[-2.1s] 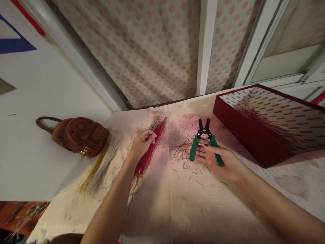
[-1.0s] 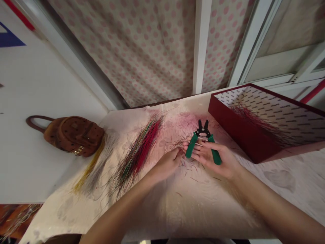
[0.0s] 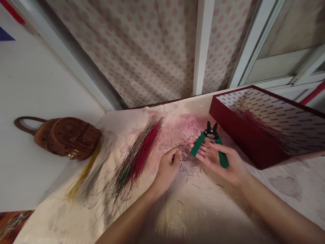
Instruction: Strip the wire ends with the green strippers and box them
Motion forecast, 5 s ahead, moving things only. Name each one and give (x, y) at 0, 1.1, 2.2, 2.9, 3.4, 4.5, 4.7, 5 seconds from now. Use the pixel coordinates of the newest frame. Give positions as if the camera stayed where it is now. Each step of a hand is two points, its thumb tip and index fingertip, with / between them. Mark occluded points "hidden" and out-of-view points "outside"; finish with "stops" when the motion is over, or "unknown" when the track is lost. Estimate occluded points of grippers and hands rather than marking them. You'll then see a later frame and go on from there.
green-handled wire strippers: (210, 139) (188, 160) (188, 161) (189, 162) (192, 160) (190, 155) (193, 149) (198, 138)
single thin wire: (182, 150) (169, 147) (170, 149) (170, 148) (170, 148) (163, 148) (157, 150) (168, 152)
left hand: (183, 150)/(186, 157) (171, 148)/(170, 160) (173, 150)/(170, 162) (173, 150)/(169, 163) (170, 148)/(169, 160) (159, 143)/(160, 157) (154, 142)/(156, 156) (166, 146)/(168, 158)
right hand: (206, 143)/(200, 139) (186, 167)/(186, 176) (185, 170)/(186, 174) (186, 169)/(190, 175) (192, 166)/(192, 167) (196, 161)/(195, 160) unknown

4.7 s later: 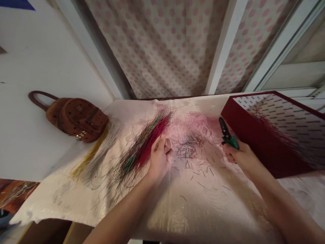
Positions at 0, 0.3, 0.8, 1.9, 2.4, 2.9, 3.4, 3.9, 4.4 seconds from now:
green-handled wire strippers: (204, 149) (214, 138) (227, 136) (226, 139) (220, 140) (199, 156) (195, 158) stops
single thin wire: (168, 143) (179, 147) (192, 158) (192, 153) (191, 149) (180, 142) stops
left hand: (168, 134)/(165, 149) (179, 140)/(177, 153) (194, 154)/(193, 165) (193, 153)/(195, 166) (192, 149)/(192, 156) (181, 142)/(179, 152) (183, 144)/(179, 155) stops

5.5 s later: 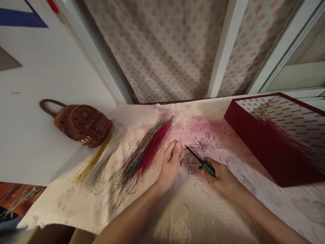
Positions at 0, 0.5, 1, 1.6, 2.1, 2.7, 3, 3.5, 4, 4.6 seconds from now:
green-handled wire strippers: (201, 161) (201, 159) (227, 141) (212, 155) stops
single thin wire: (180, 144) (178, 143) (168, 141) (183, 150) (187, 150) (196, 158) (195, 154) (197, 156) (200, 156) (200, 156)
left hand: (181, 144)/(181, 157) (178, 142)/(175, 155) (167, 137)/(165, 151) (184, 147)/(180, 159) (185, 148)/(183, 161) (196, 159)/(193, 173) (194, 156)/(191, 166) (199, 155)/(198, 164) (199, 156)/(201, 162) (199, 154)/(200, 162)
right hand: (202, 168)/(202, 170) (204, 167)/(207, 171) (226, 150)/(225, 149) (203, 155)/(200, 150) (202, 153)/(197, 154) (203, 156)/(199, 158) (205, 155)/(201, 157) (203, 157)/(199, 159) (205, 157)/(203, 158) (206, 155)/(206, 159)

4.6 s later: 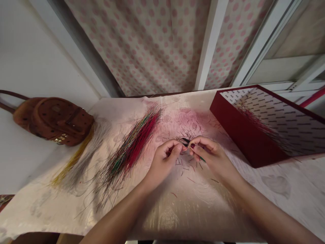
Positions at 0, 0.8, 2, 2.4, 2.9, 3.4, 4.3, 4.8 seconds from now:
left hand: (184, 145)/(186, 153) (183, 145)/(186, 150) (187, 151)/(189, 153) (189, 154)/(189, 156) (184, 148)/(183, 152) stops
right hand: (191, 146)/(190, 149) (192, 146)/(190, 148) (192, 147)/(191, 152) (191, 148)/(191, 154) (189, 151)/(187, 153) (188, 155)/(183, 156) (188, 151)/(188, 154) (186, 154)/(182, 153)

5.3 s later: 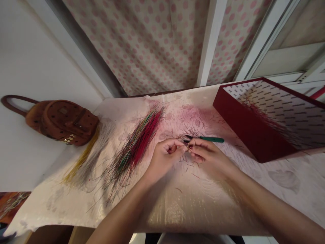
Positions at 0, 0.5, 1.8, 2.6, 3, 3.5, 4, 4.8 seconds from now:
right hand: (190, 148)/(191, 151) (189, 150)/(185, 150) (190, 147)/(194, 153) (189, 148)/(195, 156) (190, 150)/(188, 148) (189, 146)/(193, 152) (191, 149)/(187, 146) (192, 148)/(189, 152)

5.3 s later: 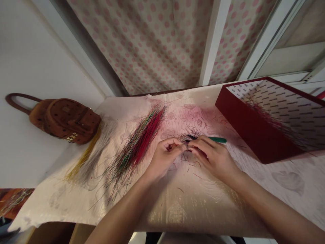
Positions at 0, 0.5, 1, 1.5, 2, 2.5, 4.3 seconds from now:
single thin wire: (187, 147) (191, 147) (191, 145) (192, 148) (186, 156) (187, 157) hidden
left hand: (188, 146)/(185, 150) (189, 147)/(189, 152) (188, 143)/(192, 157) (189, 142)/(192, 144) (179, 138)/(178, 140) (148, 124)/(146, 126) unknown
right hand: (193, 150)/(189, 149) (194, 147)/(197, 152) (197, 141)/(190, 139) (194, 148)/(195, 156) (187, 156)/(191, 163) (189, 155)/(193, 165) unknown

